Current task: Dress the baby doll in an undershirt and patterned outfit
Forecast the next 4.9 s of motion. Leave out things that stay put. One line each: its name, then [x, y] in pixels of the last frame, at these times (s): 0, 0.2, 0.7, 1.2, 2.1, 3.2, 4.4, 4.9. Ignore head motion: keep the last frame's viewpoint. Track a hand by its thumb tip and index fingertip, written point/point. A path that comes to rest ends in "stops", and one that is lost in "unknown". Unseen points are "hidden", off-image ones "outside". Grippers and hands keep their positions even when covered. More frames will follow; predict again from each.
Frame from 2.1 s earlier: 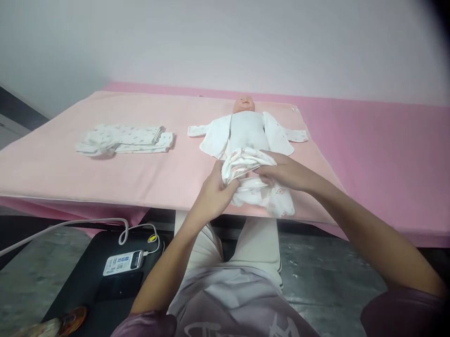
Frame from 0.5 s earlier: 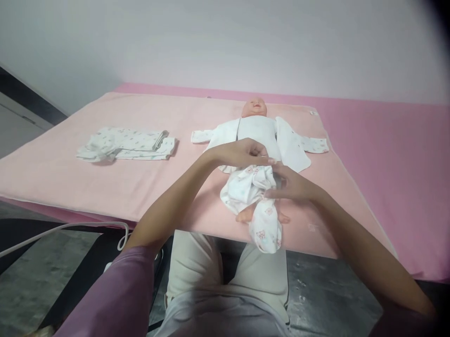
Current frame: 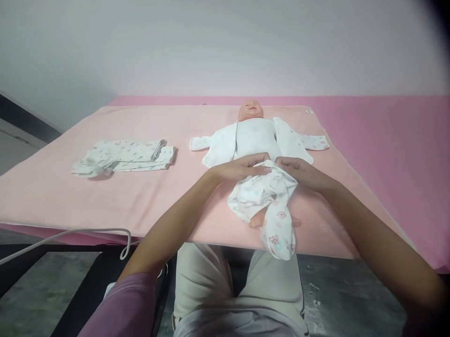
left hand: [276, 176]/[269, 176] [276, 178]/[270, 178] [276, 180]/[271, 180] [275, 185]/[266, 185] [265, 203]/[268, 196] [267, 201]/[267, 191] [267, 183]/[266, 181] [270, 190]/[270, 189]
right hand: [275, 169]/[280, 180] [278, 178]/[285, 191] [275, 180]/[276, 192] [275, 194]/[268, 196] [274, 174]/[264, 179] [280, 175]/[262, 178] [283, 194]/[267, 192] [280, 186]/[267, 187]

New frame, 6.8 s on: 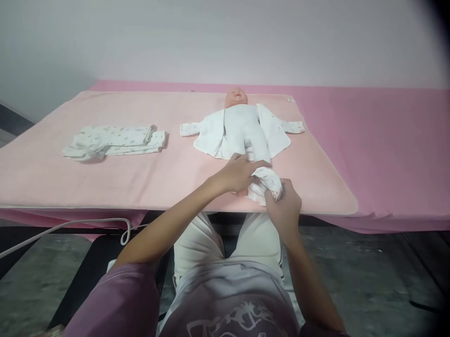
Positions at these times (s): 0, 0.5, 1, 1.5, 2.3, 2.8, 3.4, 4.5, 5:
white patterned baby pants: [266, 183] [273, 184] [267, 173] [266, 172] [251, 176] [247, 167] [242, 163] [242, 159] [243, 156]
left hand: [252, 175]/[268, 170] [264, 183]/[269, 173] [259, 176]/[263, 173] [267, 179]/[261, 174] [251, 162]/[242, 164] [234, 140]/[235, 156] unknown
right hand: [268, 192]/[272, 186] [281, 189]/[282, 184] [275, 177]/[270, 170] [271, 174]/[271, 169] [249, 158]/[257, 159] [262, 142]/[260, 150] [256, 130]/[260, 138] [256, 127]/[261, 135] [248, 120]/[257, 127]

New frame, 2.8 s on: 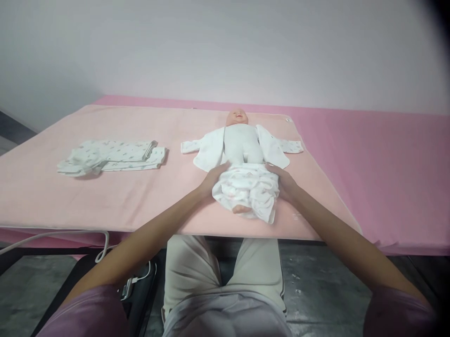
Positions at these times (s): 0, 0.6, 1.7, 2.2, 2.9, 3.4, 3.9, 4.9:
white patterned baby pants: [247, 189] [242, 183] [243, 180] [243, 176] [243, 178] [244, 176] [244, 172] [242, 171]
right hand: [263, 165]/[260, 171] [257, 152]/[261, 159] [257, 150]/[262, 156] [249, 142]/[258, 147] [250, 146]/[257, 147] [251, 136]/[259, 149] [255, 133]/[256, 142] [252, 131]/[255, 141]

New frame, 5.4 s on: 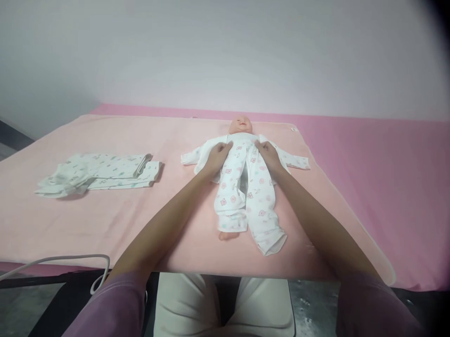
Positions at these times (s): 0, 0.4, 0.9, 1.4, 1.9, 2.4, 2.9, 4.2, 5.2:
white patterned baby pants: [247, 187] [245, 185] [244, 186] [242, 183] [242, 186] [242, 190] [243, 196] [243, 198] [246, 203]
left hand: [233, 141]/[227, 151] [227, 139]/[230, 151] [228, 141]/[225, 144] [217, 225]/[218, 215] [210, 236]/[209, 232] [251, 256]/[245, 244] [245, 261]/[245, 259] [237, 192]/[238, 194] [247, 204]/[248, 195]
right hand: [255, 138]/[261, 150] [259, 138]/[255, 151] [257, 139]/[263, 148] [244, 232]/[236, 226] [240, 233]/[237, 230] [274, 245]/[275, 229] [288, 262]/[288, 262] [248, 196]/[252, 199] [249, 201]/[252, 197]

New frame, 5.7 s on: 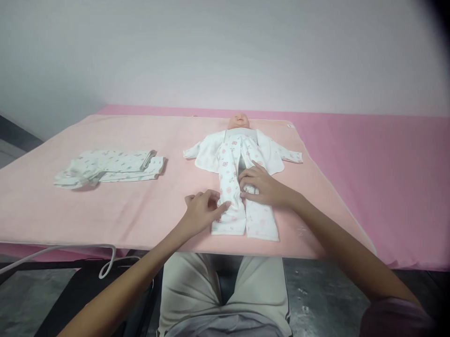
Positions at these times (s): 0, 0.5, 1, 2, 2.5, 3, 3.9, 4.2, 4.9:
white patterned baby pants: [238, 187] [236, 189] [234, 187] [239, 196] stops
left hand: [230, 204]/[220, 202] [218, 202]/[207, 192] [203, 202]/[204, 197] [219, 178]/[214, 180] unknown
right hand: [240, 195]/[244, 194] [240, 195]/[243, 197] [248, 187]/[246, 185] [270, 173]/[277, 178] [261, 180]/[268, 182] [272, 167]/[275, 164] [254, 172]/[255, 167] [257, 152]/[260, 162] [247, 128]/[246, 132]

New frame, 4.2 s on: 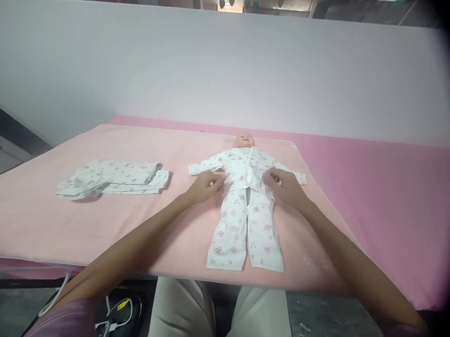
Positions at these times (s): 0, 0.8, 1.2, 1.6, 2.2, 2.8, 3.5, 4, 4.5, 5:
left hand: [227, 176]/[222, 186] [244, 150]/[239, 148] [248, 168]/[247, 164] [246, 169]/[245, 168] [247, 166]/[247, 167] [249, 165]/[241, 170] [245, 157]/[242, 154] [246, 158]/[242, 160] stops
right hand: [265, 174]/[267, 183] [254, 147]/[253, 151] [254, 166]/[254, 164] [251, 164]/[251, 162] [250, 165]/[253, 165] [251, 166]/[251, 166] [253, 156]/[251, 150] [252, 153]/[253, 152] [251, 156]/[255, 152] [250, 157]/[254, 154]

